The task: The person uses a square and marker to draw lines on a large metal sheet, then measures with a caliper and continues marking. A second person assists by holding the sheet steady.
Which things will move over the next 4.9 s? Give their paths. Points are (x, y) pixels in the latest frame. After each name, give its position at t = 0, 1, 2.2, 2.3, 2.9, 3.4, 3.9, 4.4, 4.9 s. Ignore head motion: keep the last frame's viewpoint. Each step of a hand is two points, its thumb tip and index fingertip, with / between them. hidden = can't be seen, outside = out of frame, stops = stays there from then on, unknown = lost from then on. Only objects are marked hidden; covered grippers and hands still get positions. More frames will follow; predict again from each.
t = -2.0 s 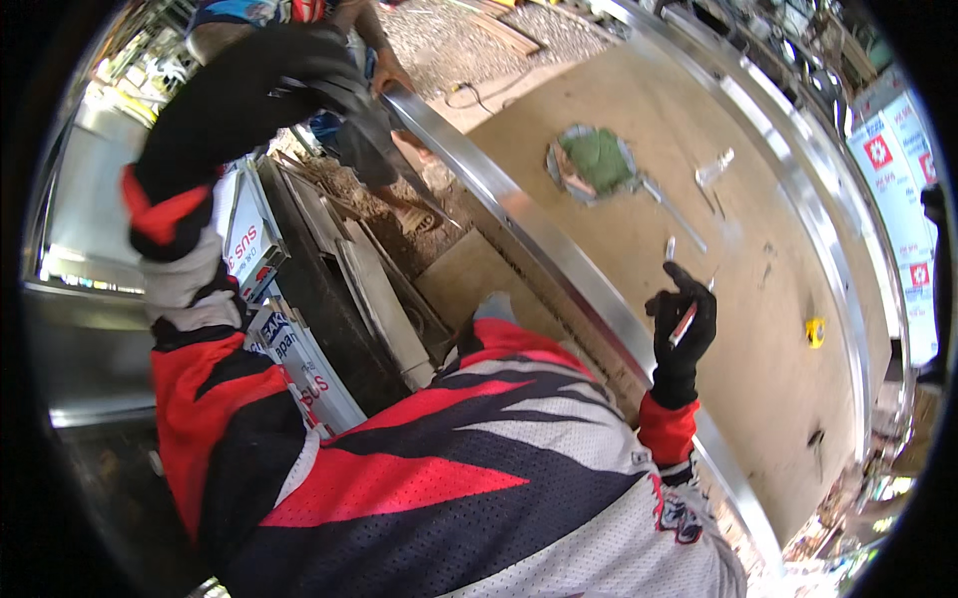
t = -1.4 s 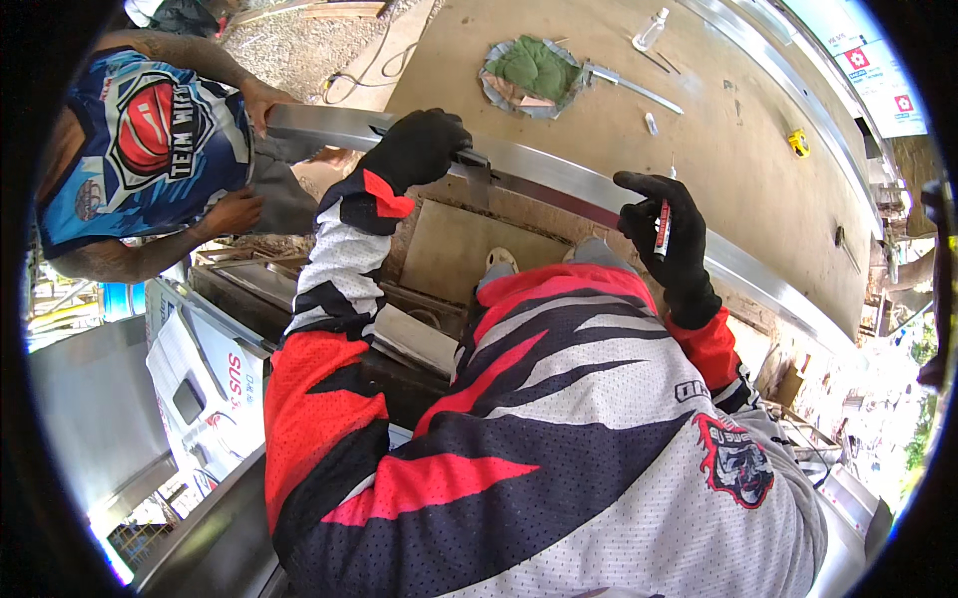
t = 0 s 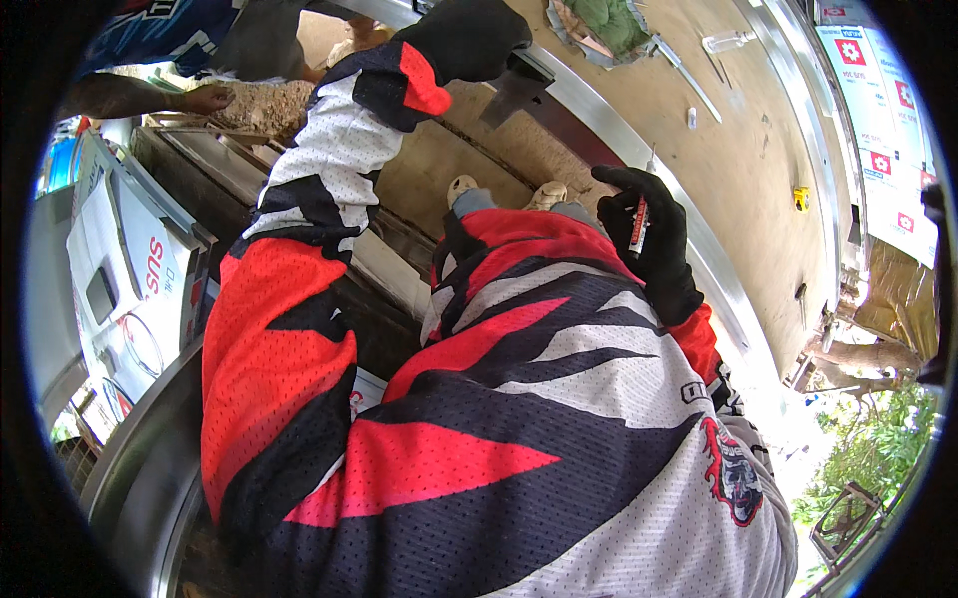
red and white marker: (639, 224) (630, 211) (644, 102) (636, 96) (618, 95) (595, 121) (596, 119) (629, 134) (766, 168)
right hand: (608, 205)/(605, 172) (594, 192)/(590, 165) (607, 85)/(593, 81) (590, 84)/(588, 81) (570, 90)/(573, 84) (555, 107)/(566, 101) (556, 104)/(566, 98) (582, 113)/(594, 109) (762, 140)/(740, 108)

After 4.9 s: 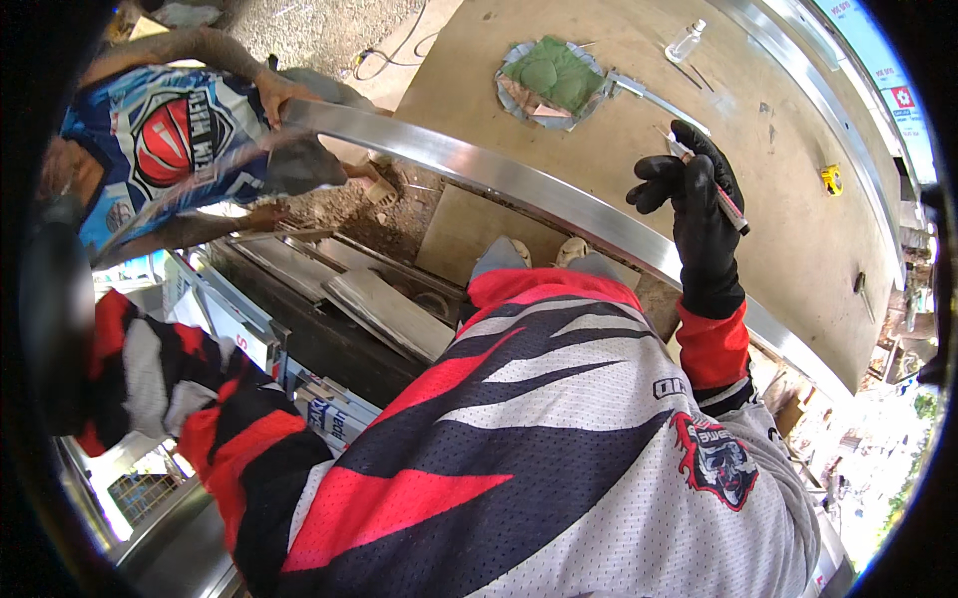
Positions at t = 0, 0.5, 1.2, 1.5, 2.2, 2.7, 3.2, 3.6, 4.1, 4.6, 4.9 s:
steel try square: (142, 221) (487, 158) (505, 140) (504, 142) (503, 145) stops
red and white marker: (714, 190) (683, 231) (625, 247) (624, 246) (623, 243) (625, 243) (622, 246) (614, 230) (523, 226) stops
left hand: (212, 229)/(211, 156) (455, 209)/(465, 193) (450, 210)/(493, 182) (451, 211)/(493, 182) (448, 209)/(492, 181) (446, 208)/(490, 183) (451, 213)/(492, 185) (452, 212)/(491, 186) (462, 207)/(485, 192) (455, 214)/(482, 199) (453, 201)/(482, 193)
right hand: (697, 161)/(670, 133) (669, 186)/(657, 164) (622, 206)/(622, 190) (620, 204)/(623, 189) (619, 200)/(621, 186) (620, 200)/(623, 187) (618, 203)/(622, 187) (614, 206)/(618, 185) (502, 203)/(519, 195) stops

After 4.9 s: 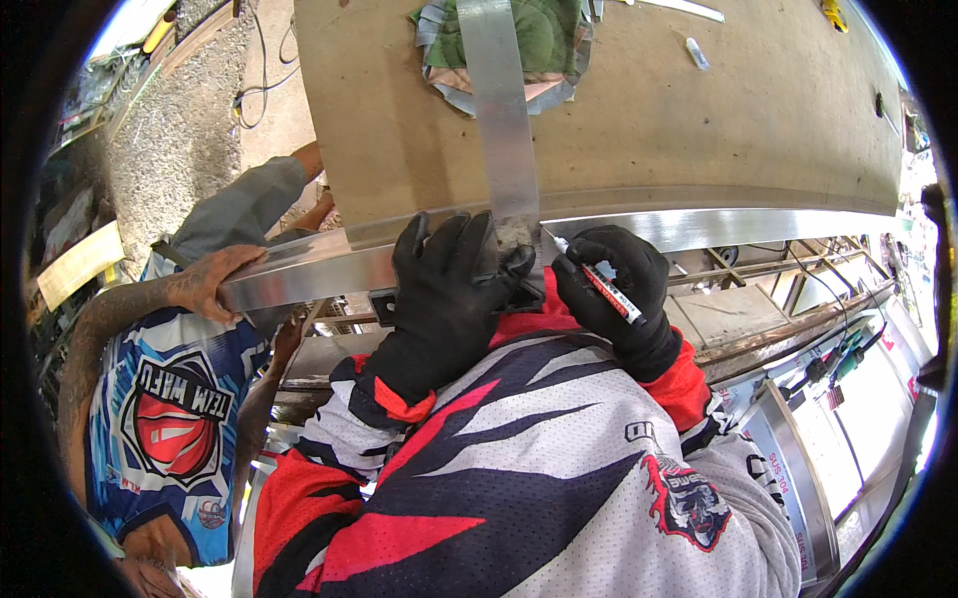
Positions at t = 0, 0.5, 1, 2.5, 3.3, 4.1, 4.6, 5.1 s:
steel try square: (512, 179) (512, 181) (478, 186) (834, 207) (841, 209) stops
red and white marker: (605, 286) (606, 283) (745, 272) (848, 315) (836, 291) (828, 242) (829, 232) (828, 230)
left hand: (496, 282)/(522, 253) (497, 289)/(522, 255) (476, 279)/(492, 240) (833, 205)/(837, 189) (843, 211)/(842, 199) stops
right hand: (560, 267)/(574, 251) (560, 264)/(573, 246) (708, 239)/(725, 231) (859, 303)/(859, 290) (847, 276)/(847, 261) (833, 236)/(834, 227) (833, 227)/(835, 220) (833, 225)/(833, 217)

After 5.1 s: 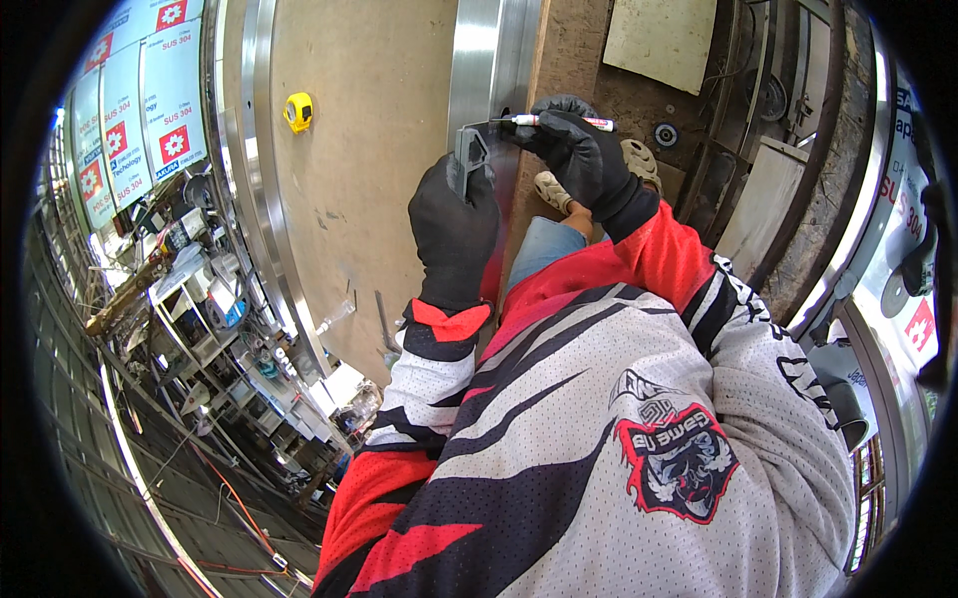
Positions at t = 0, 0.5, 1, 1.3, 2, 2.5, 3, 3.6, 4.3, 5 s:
steel try square: (477, 145) (471, 196) (313, 256) (439, 158) (460, 140) (451, 133) (448, 129) (448, 127) (442, 127) (466, 123)
red and white marker: (566, 123) (630, 94) outside outside outside outside outside outside (484, 54) (517, 81)
left hand: (481, 169)/(469, 162) (453, 243)/(440, 218) (366, 313)/(322, 278) (518, 222)/(485, 186) (554, 197)/(527, 162) (537, 184)/(494, 149) (542, 184)/(495, 148) (546, 182)/(496, 146) (538, 173)/(501, 143) (539, 162)/(503, 154)
right hand: (549, 117)/(539, 108) (641, 91)/(629, 81) (769, 10)/outside outside outside outside outside outside (466, 90)/(457, 78) (517, 109)/(486, 93)

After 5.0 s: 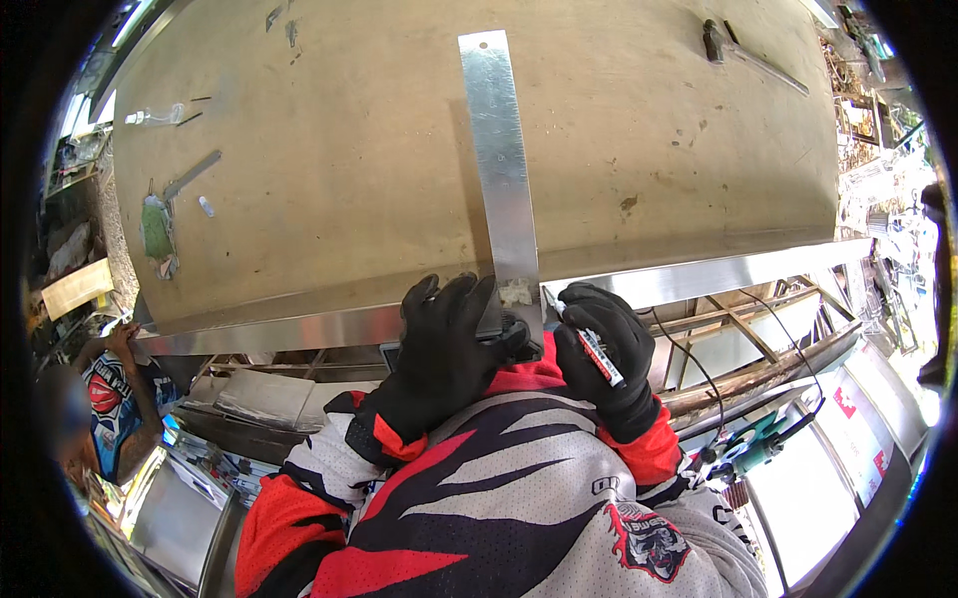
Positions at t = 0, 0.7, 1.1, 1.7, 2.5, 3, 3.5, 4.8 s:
steel try square: (510, 232) (512, 227) (511, 227) (436, 302) (871, 266) (849, 267) (826, 253) (823, 235)
red and white marker: (590, 345) (593, 336) (598, 335) (703, 353) (834, 389) (865, 366) (840, 227) (836, 290)
left hand: (513, 342)/(501, 300) (512, 335)/(501, 298) (508, 342)/(512, 313) (480, 340)/(475, 316) (855, 284)/(867, 270) (853, 264)/(852, 255) (828, 251)/(829, 242) (826, 240)/(824, 228)
right hand: (560, 331)/(572, 310) (562, 324)/(570, 299) (562, 323)/(571, 300) (678, 328)/(695, 313) (843, 371)/(846, 367) (869, 353)/(872, 349) (845, 214)/(845, 210) (843, 277)/(840, 272)

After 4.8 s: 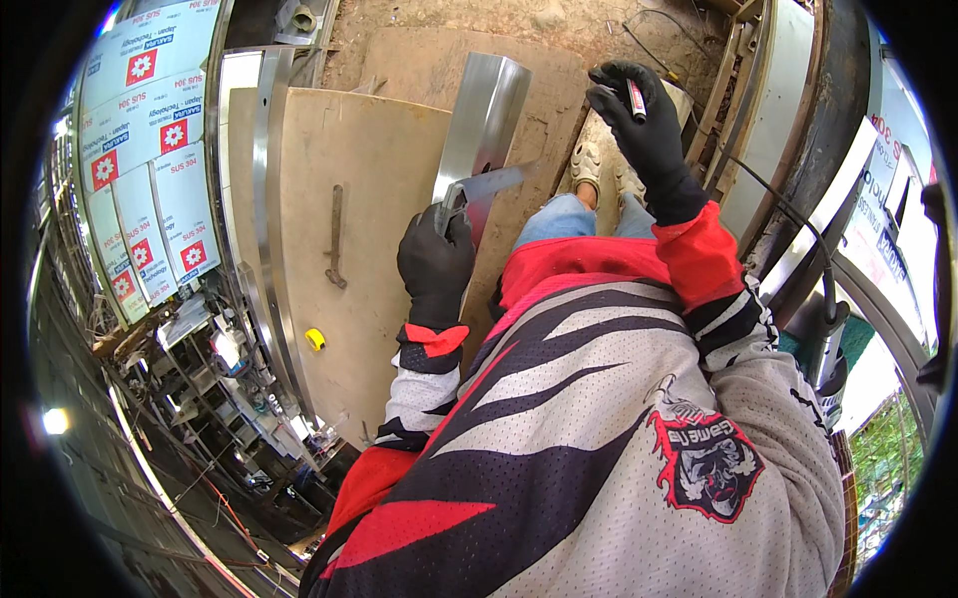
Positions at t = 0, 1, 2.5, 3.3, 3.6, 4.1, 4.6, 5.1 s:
red and white marker: (635, 99) (635, 121) (625, 123) (527, 169) (523, 168) (524, 169) (555, 153) (600, 121)
right hand: (592, 91)/(605, 71) (598, 119)/(605, 99) (605, 117)/(583, 104) (515, 167)/(509, 164) (512, 168)/(507, 165) (513, 169)/(506, 166) (560, 149)/(549, 149) (617, 116)/(599, 111)

